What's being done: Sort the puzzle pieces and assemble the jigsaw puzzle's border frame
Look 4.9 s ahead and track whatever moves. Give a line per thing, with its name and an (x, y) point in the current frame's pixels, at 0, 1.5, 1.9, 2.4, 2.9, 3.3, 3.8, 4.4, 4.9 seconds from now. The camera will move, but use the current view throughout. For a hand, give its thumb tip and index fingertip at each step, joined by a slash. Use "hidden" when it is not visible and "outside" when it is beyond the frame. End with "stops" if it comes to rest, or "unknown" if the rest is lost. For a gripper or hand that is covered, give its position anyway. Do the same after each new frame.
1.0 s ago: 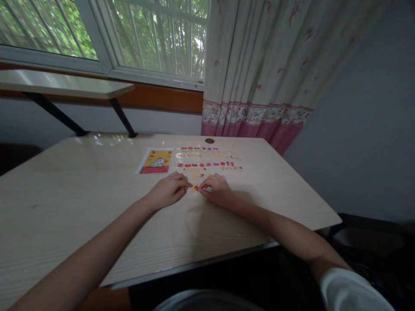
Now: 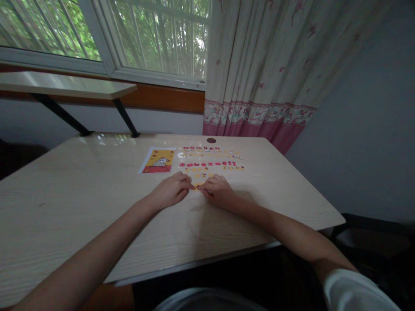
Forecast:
left hand: (185, 189)/(194, 190) (185, 191)/(199, 189) (191, 186)/(196, 184) (194, 187)/(196, 185) (189, 183)/(189, 182) (186, 181)/(185, 181) stops
right hand: (202, 191)/(199, 190) (223, 185)/(220, 184) (223, 185)/(221, 185) (223, 185)/(220, 184) (233, 175)/(231, 174) (248, 167)/(246, 167) (242, 169)/(239, 167) (232, 170)/(229, 170) (204, 176)/(205, 174)

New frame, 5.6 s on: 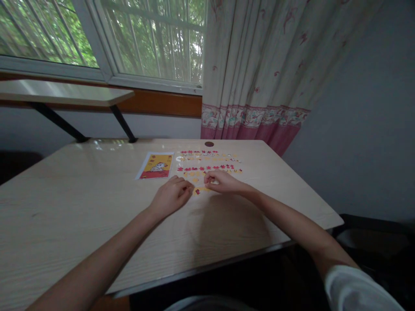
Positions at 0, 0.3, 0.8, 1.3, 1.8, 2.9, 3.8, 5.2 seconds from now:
yellow puzzle piece with red and black marking: (206, 183) (210, 192) (207, 188) (212, 183) (219, 191) stops
left hand: (192, 189)/(193, 192) (206, 197)/(208, 198) (205, 190)/(205, 193) (202, 189)/(203, 188) (191, 191)/(195, 190) (192, 192)/(196, 191) (192, 193)/(196, 192) (193, 192)/(194, 189)
right hand: (207, 185)/(205, 186) (213, 196)/(210, 192) (211, 194)/(212, 186) (217, 188)/(217, 183) (223, 194)/(223, 190) (222, 194)/(220, 194) (223, 195)/(218, 194) (220, 189)/(218, 187)

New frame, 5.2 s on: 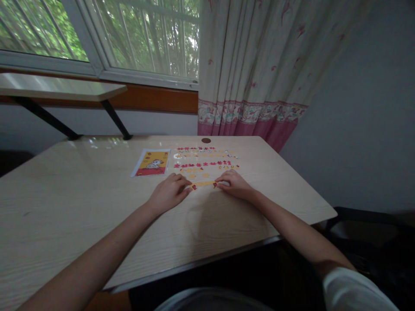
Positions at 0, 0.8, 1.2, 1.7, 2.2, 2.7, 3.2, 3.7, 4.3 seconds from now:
left hand: (190, 188)/(192, 186) (190, 188)/(191, 186) (177, 178)/(176, 178) (178, 179)/(181, 174) (177, 179)/(180, 175) (178, 180)/(179, 178) stops
right hand: (217, 186)/(215, 183) (218, 185)/(215, 183) (238, 167)/(236, 167) (243, 167)/(240, 167) (238, 169)/(235, 167) (236, 170)/(233, 168) stops

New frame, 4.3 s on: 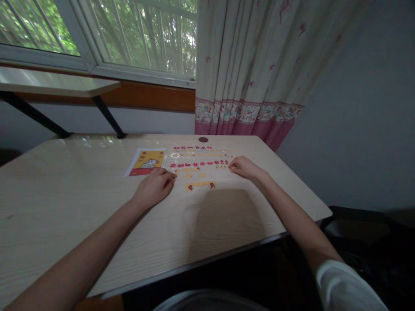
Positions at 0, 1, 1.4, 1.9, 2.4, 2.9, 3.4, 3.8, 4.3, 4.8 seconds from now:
yellow puzzle piece with dark markings: (220, 167) (220, 167) (220, 167) (220, 167) (220, 167) (222, 168) (209, 175) (201, 187) (199, 183) (207, 176)
left hand: (174, 180)/(175, 178) (175, 181)/(176, 178) (175, 180)/(176, 178) (175, 180)/(176, 178) (175, 181)/(176, 179) (175, 181)/(176, 178) (191, 187)/(194, 187) (199, 192)/(200, 193) (195, 184)/(196, 187) (183, 184)/(186, 183)
right hand: (231, 170)/(229, 169) (229, 168)/(231, 168) (219, 171)/(217, 169) (223, 172)/(216, 173) (230, 165)/(227, 164) (223, 170)/(223, 167) (212, 177)/(208, 174) (201, 190)/(198, 183) (201, 187)/(200, 180) (210, 179)/(210, 174)

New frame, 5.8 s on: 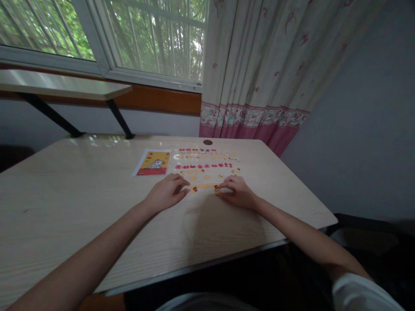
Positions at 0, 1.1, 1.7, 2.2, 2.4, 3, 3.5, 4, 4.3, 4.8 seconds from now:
yellow puzzle piece with dark markings: (221, 176) (221, 176) (221, 176) (221, 177) (221, 179) (210, 190) (208, 189) (220, 187) (219, 197) (219, 197)
left hand: (188, 189)/(190, 186) (188, 190)/(190, 186) (189, 191)/(191, 187) (189, 189)/(191, 187) (192, 189)/(194, 188) (205, 192)/(206, 194) (204, 190)/(204, 194) (186, 184)/(188, 187) (182, 183)/(182, 186) (184, 185)/(183, 188)
right hand: (221, 196)/(218, 188) (220, 195)/(217, 190) (229, 177)/(228, 175) (222, 179)/(222, 177) (223, 180)/(224, 179) (214, 192)/(214, 190) (212, 194)/(212, 190) (223, 190)/(223, 186) (222, 200)/(222, 196) (222, 200)/(221, 196)

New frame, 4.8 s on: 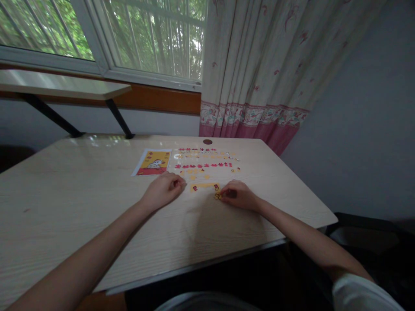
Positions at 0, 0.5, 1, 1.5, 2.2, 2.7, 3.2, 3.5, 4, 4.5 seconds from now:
left hand: (184, 185)/(183, 187) (208, 210)/(214, 200) (209, 209)/(215, 199) (210, 209)/(215, 199) (192, 191)/(195, 189) (187, 191)/(192, 191) (186, 192)/(192, 192) (187, 192)/(192, 192) (184, 185)/(185, 186) (184, 186)/(185, 187)
right hand: (222, 199)/(221, 195) (222, 197)/(221, 194) (222, 197)/(221, 194) (222, 194)/(221, 194) (221, 190)/(219, 189) (217, 194)/(216, 189) (217, 195)/(216, 189) (218, 194)/(215, 189) (215, 178)/(213, 178) (204, 171)/(204, 171)

